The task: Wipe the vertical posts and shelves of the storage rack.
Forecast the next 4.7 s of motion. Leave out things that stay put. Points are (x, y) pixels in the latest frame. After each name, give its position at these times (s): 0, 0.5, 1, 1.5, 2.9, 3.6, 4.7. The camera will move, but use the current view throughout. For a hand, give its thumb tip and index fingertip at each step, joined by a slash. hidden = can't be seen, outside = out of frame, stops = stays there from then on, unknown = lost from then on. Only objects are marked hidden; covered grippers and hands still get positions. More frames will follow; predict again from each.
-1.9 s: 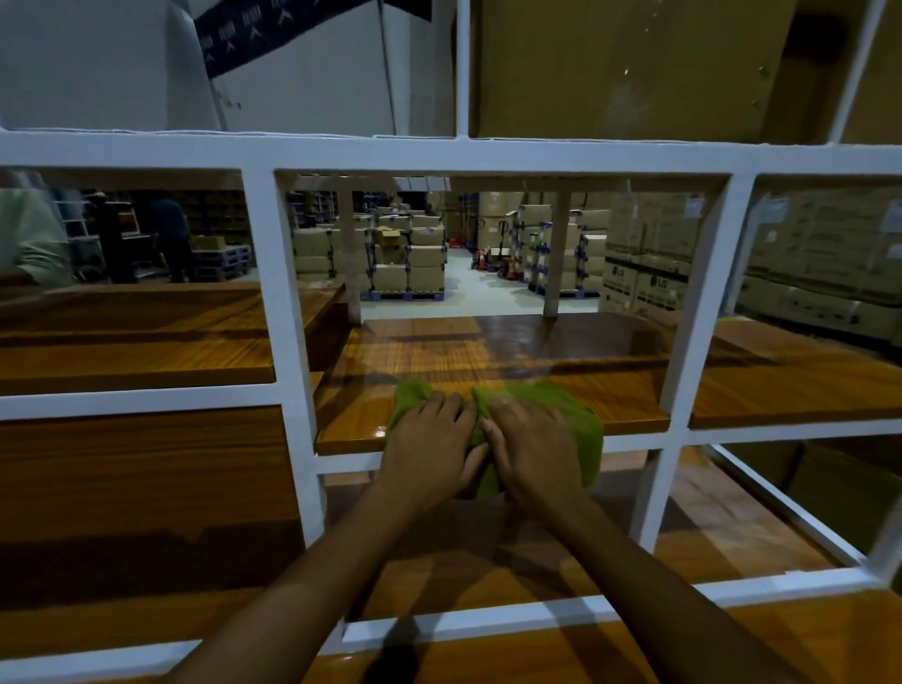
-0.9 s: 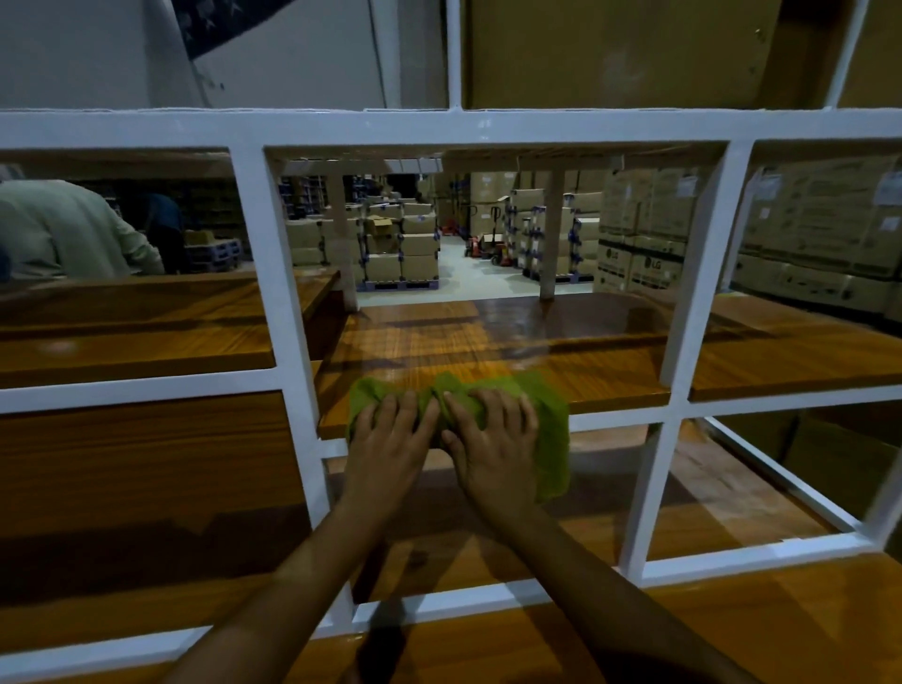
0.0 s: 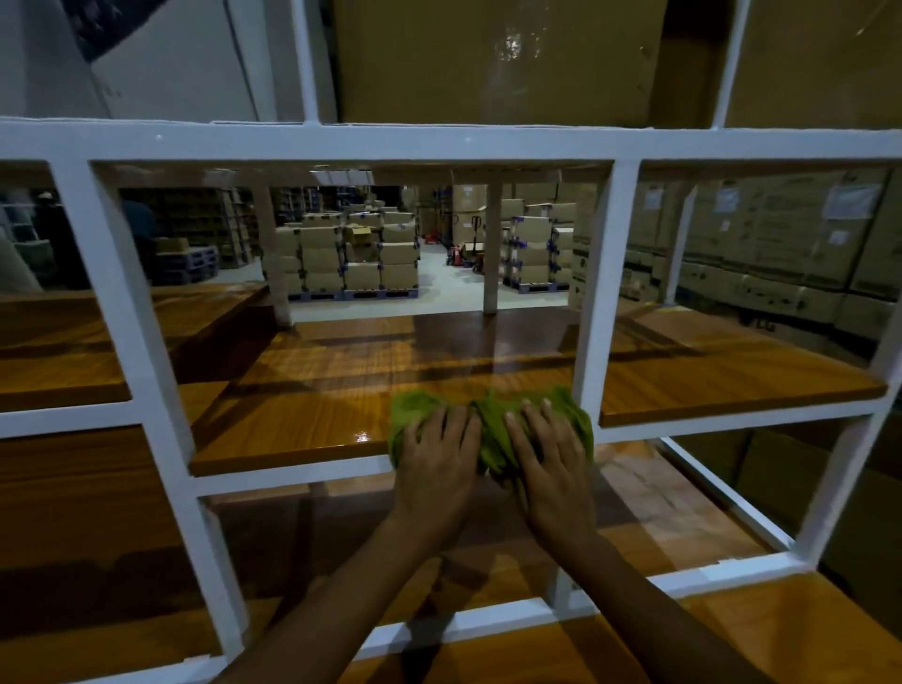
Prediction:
green rag: (492, 427) (571, 417) (598, 370) (618, 199) (601, 289) (604, 272) (631, 405)
left hand: (477, 460)/(470, 415) (578, 447)/(561, 412) (587, 380)/(609, 355) (596, 215)/(608, 190) (589, 301)/(606, 272) (589, 294)/(609, 256) (659, 489)/(647, 408)
right hand: (504, 461)/(513, 407) (587, 452)/(605, 402) (610, 383)/(600, 355) (637, 213)/(618, 200) (610, 310)/(610, 277) (616, 303)/(619, 255) (646, 464)/(660, 407)

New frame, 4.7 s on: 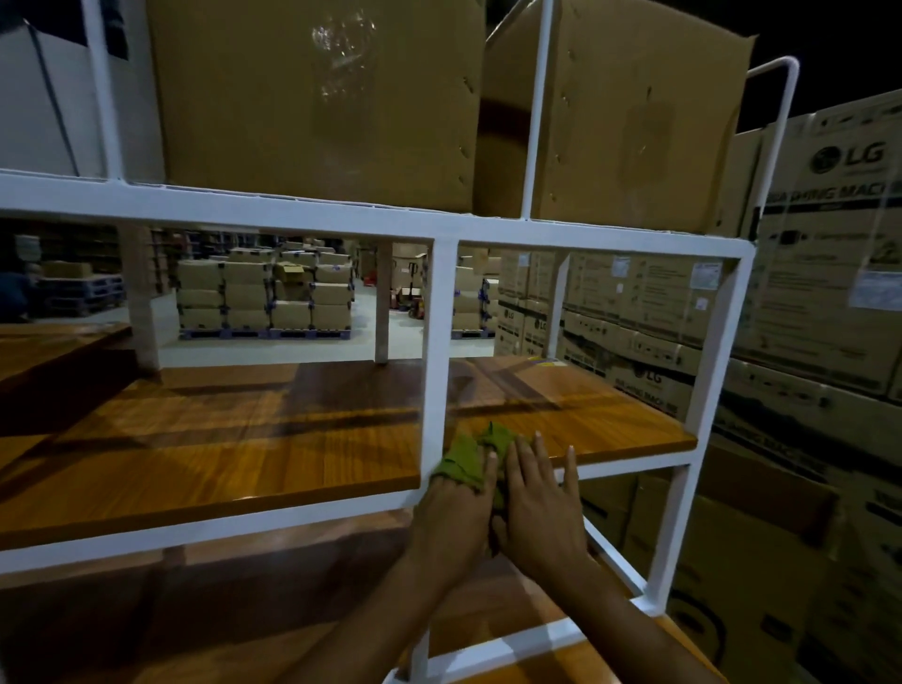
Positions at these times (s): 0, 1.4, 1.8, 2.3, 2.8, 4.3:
green rag: (479, 460) (534, 443) (525, 437) (498, 444) (535, 441) (571, 439)
left hand: (498, 545)/(491, 463) (540, 486)/(541, 463) (510, 485)/(510, 462) (495, 470)/(489, 452) (543, 497)/(522, 464) (585, 475)/(557, 440)
right hand: (490, 519)/(508, 461) (555, 465)/(537, 447) (538, 460)/(527, 445) (513, 497)/(499, 452) (551, 453)/(539, 440) (586, 436)/(579, 438)

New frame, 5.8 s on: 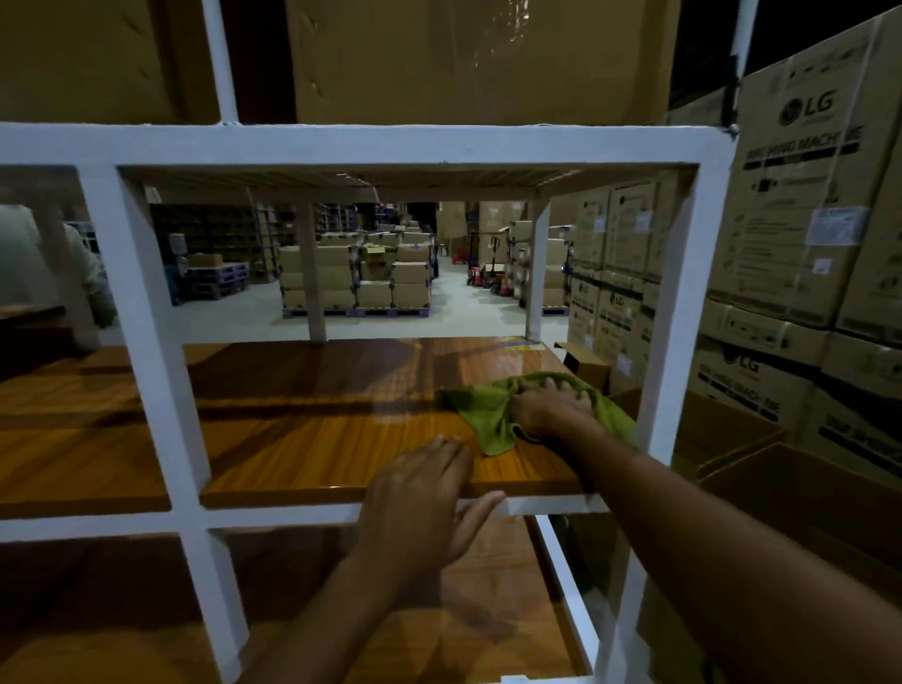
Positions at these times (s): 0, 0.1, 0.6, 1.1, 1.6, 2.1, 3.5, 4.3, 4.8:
green rag: (533, 409) (533, 400) (503, 369) (522, 413) (532, 457) (509, 483) (612, 475) (661, 375) (701, 212)
left hand: (498, 492)/(466, 456) (499, 487)/(464, 455) (497, 484)/(461, 451) (497, 482)/(467, 447) (515, 436)/(516, 442) (483, 503)/(467, 465) (624, 507)/(620, 460) (658, 375)/(677, 401) (687, 206)/(701, 206)
right hand: (507, 400)/(522, 376) (498, 399)/(519, 372) (482, 373)/(510, 356) (489, 401)/(511, 381) (495, 484)/(508, 435) (530, 484)/(529, 455) (608, 546)/(649, 491) (681, 394)/(696, 357) (720, 226)/(719, 191)

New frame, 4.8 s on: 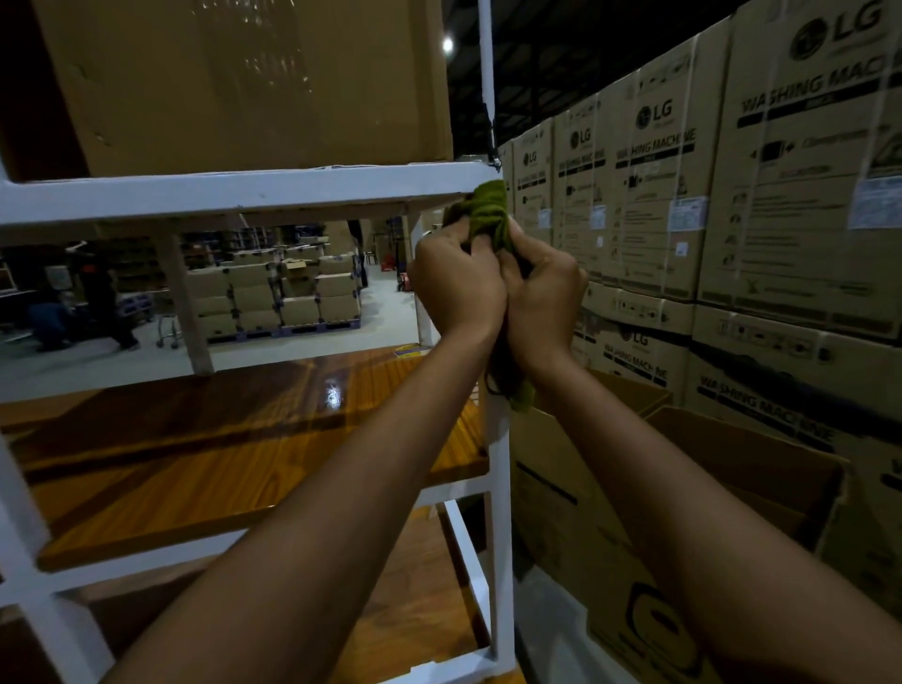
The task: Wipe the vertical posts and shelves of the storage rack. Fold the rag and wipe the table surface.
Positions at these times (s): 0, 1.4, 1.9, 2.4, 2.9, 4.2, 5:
green rag: (489, 233) (491, 216) (488, 427) (504, 535) (498, 620) (500, 636) outside
left hand: (475, 228)/(489, 227) (473, 219)/(495, 220) (490, 454)/(489, 426) (506, 565)/(494, 533) (497, 643)/(512, 635) (500, 655)/(508, 640) outside/(423, 650)
right hand: (506, 243)/(501, 214) (503, 231)/(486, 223) (500, 454)/(487, 444) (502, 558)/(493, 558) (510, 644)/(503, 641) (512, 660)/(507, 667) outside

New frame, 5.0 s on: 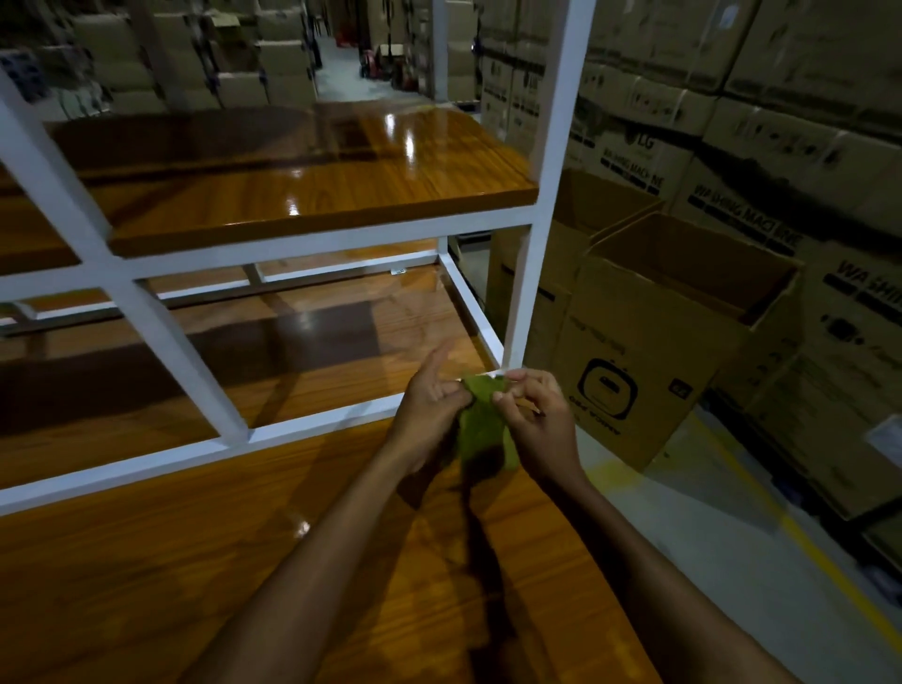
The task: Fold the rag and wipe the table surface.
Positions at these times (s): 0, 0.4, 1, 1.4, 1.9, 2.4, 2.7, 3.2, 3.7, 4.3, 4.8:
green rag: (485, 423) (424, 470) (356, 514) (369, 525) (394, 436) (411, 554) (421, 545) (422, 542) (426, 538) (420, 547) (410, 587)
left hand: (473, 388)/(467, 346) (421, 416)/(423, 417) (348, 436)/(336, 423) (270, 446)/(275, 435) (259, 357)/(274, 355) (296, 612)/(301, 598) (390, 540)/(395, 503) (393, 541)/(393, 495) (340, 459)/(342, 464) (315, 457)/(324, 459) (270, 600)/(284, 589)
right hand: (496, 393)/(500, 409) (445, 441)/(449, 445) (431, 518)/(451, 513) (464, 543)/(484, 529) (529, 433)/(536, 427) (551, 641)/(552, 637) (456, 572)/(469, 531) (458, 563)/(479, 533) (536, 483)/(560, 462) (558, 491)/(549, 493) (553, 619)/(550, 611)

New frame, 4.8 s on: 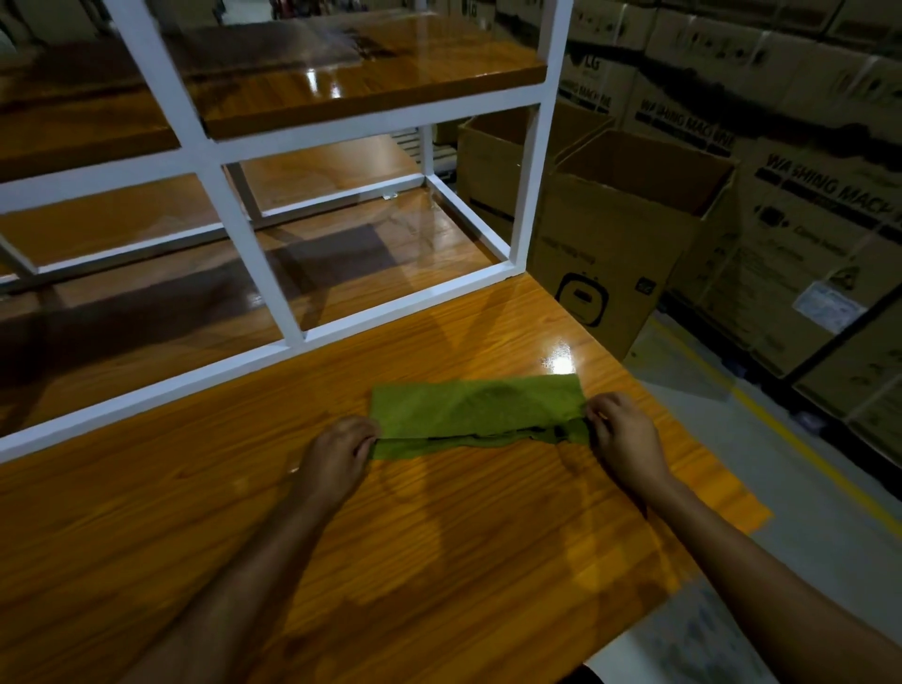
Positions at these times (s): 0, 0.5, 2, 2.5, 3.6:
green rag: (479, 415) (474, 420) (509, 412) (532, 411) (553, 397)
left hand: (367, 443)/(377, 434) (375, 449)/(374, 434) (444, 373)/(441, 362) (513, 365)/(514, 368) (540, 391)/(538, 367)
right hand: (592, 415)/(588, 413) (581, 418)/(581, 411) (439, 399)/(450, 378) (567, 388)/(563, 395) (571, 409)/(563, 385)

